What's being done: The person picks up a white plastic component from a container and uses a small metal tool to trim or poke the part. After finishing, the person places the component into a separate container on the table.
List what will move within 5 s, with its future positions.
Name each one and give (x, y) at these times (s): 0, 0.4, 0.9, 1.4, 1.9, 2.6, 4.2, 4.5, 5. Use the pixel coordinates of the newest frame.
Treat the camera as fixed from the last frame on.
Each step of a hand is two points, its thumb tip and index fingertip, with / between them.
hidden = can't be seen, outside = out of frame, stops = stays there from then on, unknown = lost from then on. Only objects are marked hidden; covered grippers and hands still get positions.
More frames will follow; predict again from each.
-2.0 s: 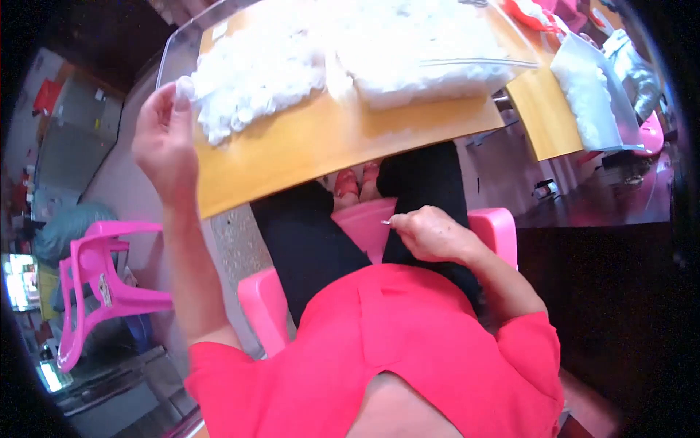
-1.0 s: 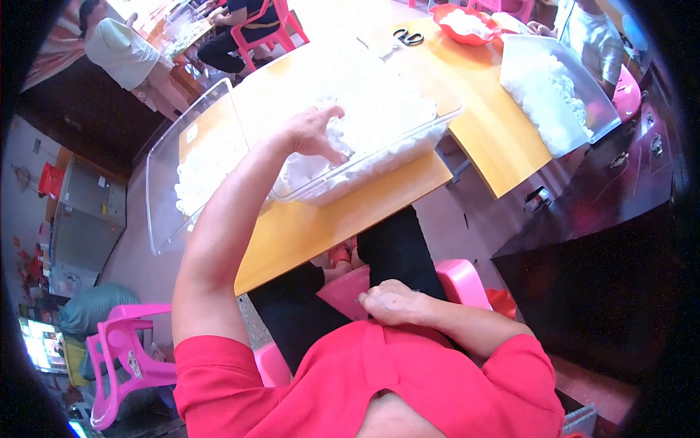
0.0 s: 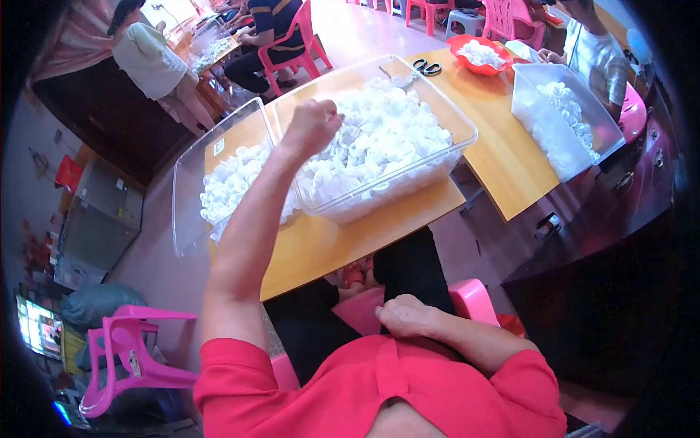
small metal trimming tool: hidden hidden hidden hidden hidden (325, 320) (323, 325) (315, 334) (324, 326)
handful of white plastic components: (334, 123) (272, 188) (309, 220) (317, 218) (317, 218) (317, 218) hidden hidden hidden
white plastic component: hidden hidden hidden hidden hidden (299, 333) (323, 346) (323, 354) (330, 350)
left hand: (341, 117)/(335, 116) (279, 202)/(271, 198) (304, 234)/(303, 228) (307, 233)/(306, 224) (309, 229)/(305, 219) (286, 329)/(293, 322) (315, 351)/(318, 333) (321, 356)/(323, 339) (328, 358)/(331, 331)
right hand: (387, 320)/(389, 318) (391, 321)/(393, 318) (393, 321)/(394, 319) (392, 320)/(392, 319) (390, 321)/(389, 317) (328, 335)/(323, 325) (331, 343)/(324, 329) (330, 349)/(319, 338) (338, 343)/(329, 334)

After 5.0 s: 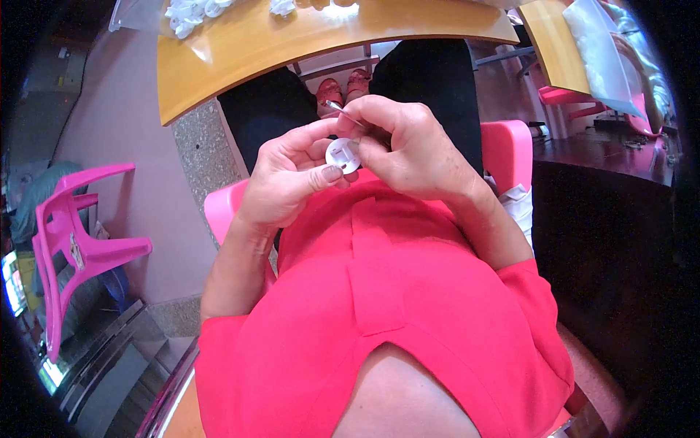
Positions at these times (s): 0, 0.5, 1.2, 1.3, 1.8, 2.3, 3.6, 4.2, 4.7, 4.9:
small metal trimming tool: (340, 111) (338, 139) (344, 151) (344, 150) (338, 145) (353, 135) (354, 157) (355, 146) (355, 144) (352, 137)
white plastic component: (343, 155) (319, 141) (328, 145) (328, 144) (323, 145) (335, 139) (344, 156) (342, 149) (343, 147) (330, 135)
left hand: (340, 169)/(346, 123) (325, 162)/(319, 113) (336, 168)/(332, 121) (336, 166)/(332, 124) (331, 163)/(329, 124) (322, 147)/(332, 112) (339, 164)/(350, 136) (335, 155)/(342, 126) (337, 157)/(342, 129) (326, 145)/(328, 116)
right hand: (359, 143)/(346, 125) (374, 156)/(351, 128) (380, 168)/(354, 142) (380, 169)/(354, 143) (364, 164)/(340, 145) (382, 155)/(362, 137) (389, 174)/(375, 158) (393, 165)/(386, 159) (384, 160)/(378, 154) (368, 151)/(364, 155)

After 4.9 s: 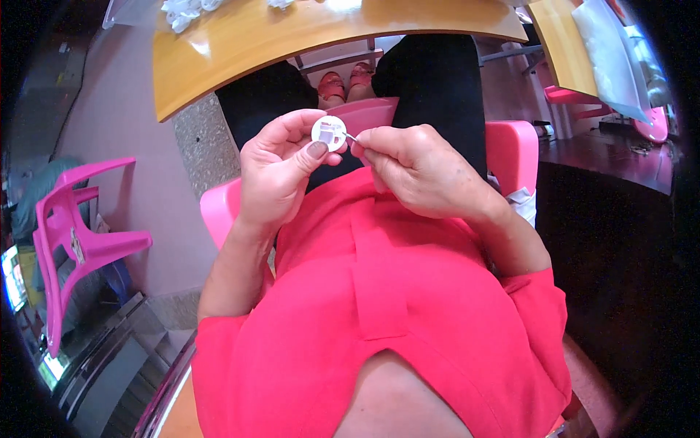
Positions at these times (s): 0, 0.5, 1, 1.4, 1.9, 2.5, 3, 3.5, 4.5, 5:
small metal trimming tool: (351, 137) (344, 133) (339, 140) (340, 145) (343, 147) (347, 147) (361, 139) (373, 131) (375, 49) (372, 79)
white plastic component: (328, 134) (327, 131) (326, 134) (329, 138) (334, 140) (335, 144) (342, 155) hidden hidden hidden
white plastic component: (281, 2) (281, 2) (281, 2) (281, 2) (281, 2) (281, 2) (281, 2) (281, 2) (349, 62) (352, 109)
left hand: (323, 145)/(326, 114) (325, 146)/(321, 115) (327, 148)/(320, 121) (333, 154)/(327, 127) (335, 154)/(334, 127) (320, 145)/(332, 122) (334, 151)/(344, 139) unknown
right hand: (368, 152)/(363, 155) (360, 149)/(350, 149) (362, 163)/(354, 157) (366, 170)/(364, 155) (373, 171)/(370, 151) (379, 169)/(381, 154) (382, 174)/(383, 163) (410, 151)/(403, 136) (370, 72)/(357, 75) (360, 101)/(350, 99)

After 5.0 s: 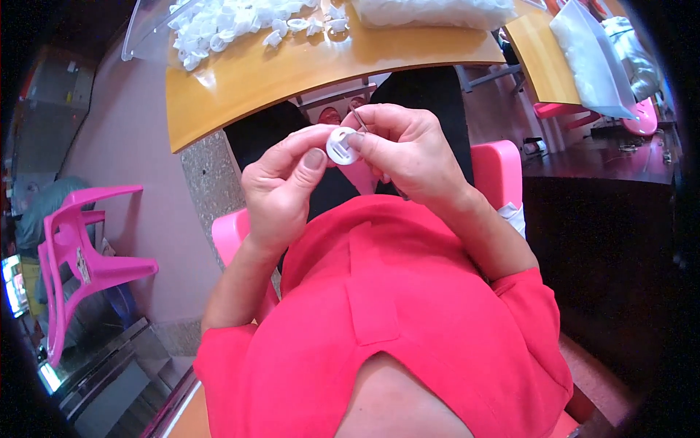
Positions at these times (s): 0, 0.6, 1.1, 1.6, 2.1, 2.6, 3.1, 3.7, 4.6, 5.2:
small metal trimming tool: (359, 119) (331, 131) (334, 161) (333, 162) (332, 160) (330, 153) (342, 150) (339, 155) (346, 164) (346, 161)
white plastic component: (343, 146) (347, 182) (313, 152) (316, 156) (315, 154) (313, 151) (319, 149) (323, 155) (333, 163) (332, 159)
left hand: (324, 157)/(327, 129) (335, 191)/(347, 145) (320, 178)/(310, 133) (325, 180)/(316, 142) (324, 179)/(315, 137) (324, 172)/(311, 135) (328, 169)/(316, 131) (334, 173)/(326, 138) (336, 184)/(339, 152) (337, 179)/(333, 142)
right hand: (349, 139)/(342, 137) (358, 153)/(346, 139) (363, 181)/(341, 159) (361, 180)/(342, 162) (354, 178)/(330, 158) (346, 174)/(327, 171) (355, 170)/(340, 160) (367, 178)/(362, 169) (373, 179)/(356, 176) (376, 178)/(370, 170)

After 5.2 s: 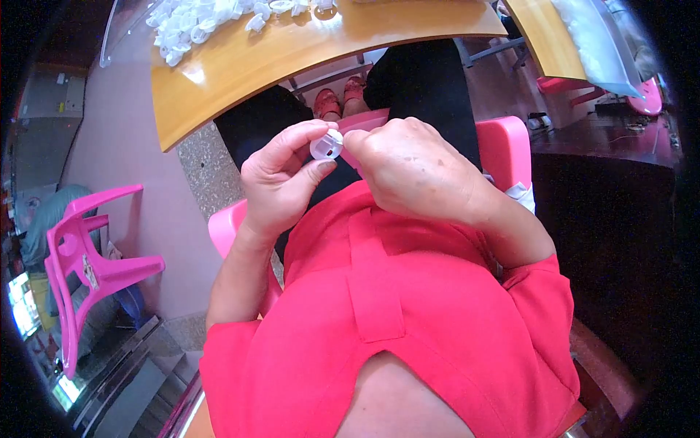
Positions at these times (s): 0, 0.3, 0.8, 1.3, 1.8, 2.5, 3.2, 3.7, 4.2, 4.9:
small metal trimming tool: (343, 144) (343, 143) (335, 146) (327, 143) (334, 140) (346, 136) (343, 157) (369, 124) (361, 137) (338, 94)
white plastic component: (326, 145) (330, 146) (318, 136) (314, 137) (323, 147) (324, 143) (332, 150) outside hidden hidden
white plastic component: (255, 23) (255, 23) (255, 23) (255, 23) (255, 23) (255, 23) (255, 23) (255, 23) (254, 20) (329, 131)
left hand: (333, 165)/(326, 126) (336, 168)/(330, 130) (331, 155)/(316, 120) (330, 156)/(313, 121) (330, 163)/(326, 133) (333, 169)/(323, 126) (344, 172)/(336, 134) outside (261, 21)/(249, 16) (330, 150)/(319, 127)
right hand: (375, 161)/(369, 153) (367, 159)/(363, 155) (352, 162)/(342, 168) (344, 160)/(336, 160) (364, 169)/(356, 159) (386, 162)/(370, 140) (379, 174)/(373, 157) (407, 148)/(394, 132) (398, 154)/(388, 140) (334, 125)/(323, 115)

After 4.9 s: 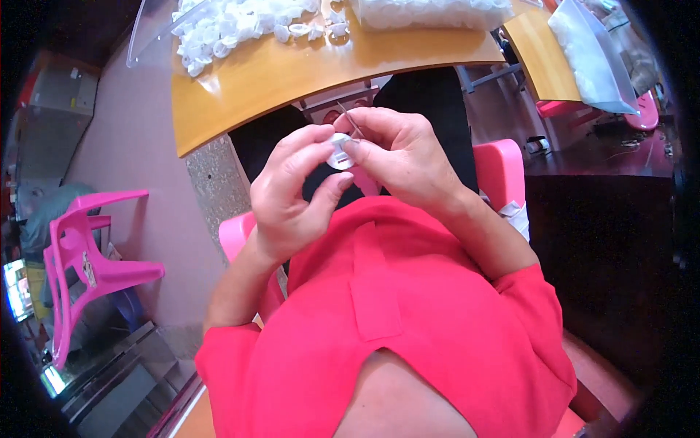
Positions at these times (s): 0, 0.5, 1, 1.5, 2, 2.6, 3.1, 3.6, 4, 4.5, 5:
small metal trimming tool: (349, 118) (326, 151) (340, 171) (341, 173) (337, 160) (337, 153) (340, 156) (353, 173) (339, 162) (341, 165) (338, 156)
white plastic component: (340, 151) (347, 188) (324, 163) (326, 167) (324, 161) (327, 160) (330, 158) (341, 174) (328, 161) (331, 167) (327, 157)
left hand: (340, 168)/(332, 147) (326, 188)/(340, 157) (319, 179)/(323, 141) stops
right hand: (344, 146)/(335, 137) (356, 170)/(346, 158) (370, 187)/(351, 170) (364, 186)/(347, 170) (354, 178)/(334, 169) (364, 174)/(350, 162) (364, 175)/(356, 165) (372, 185)/(363, 182) (364, 175)/(361, 180) (363, 177)/(363, 184) (353, 171)/(350, 174)

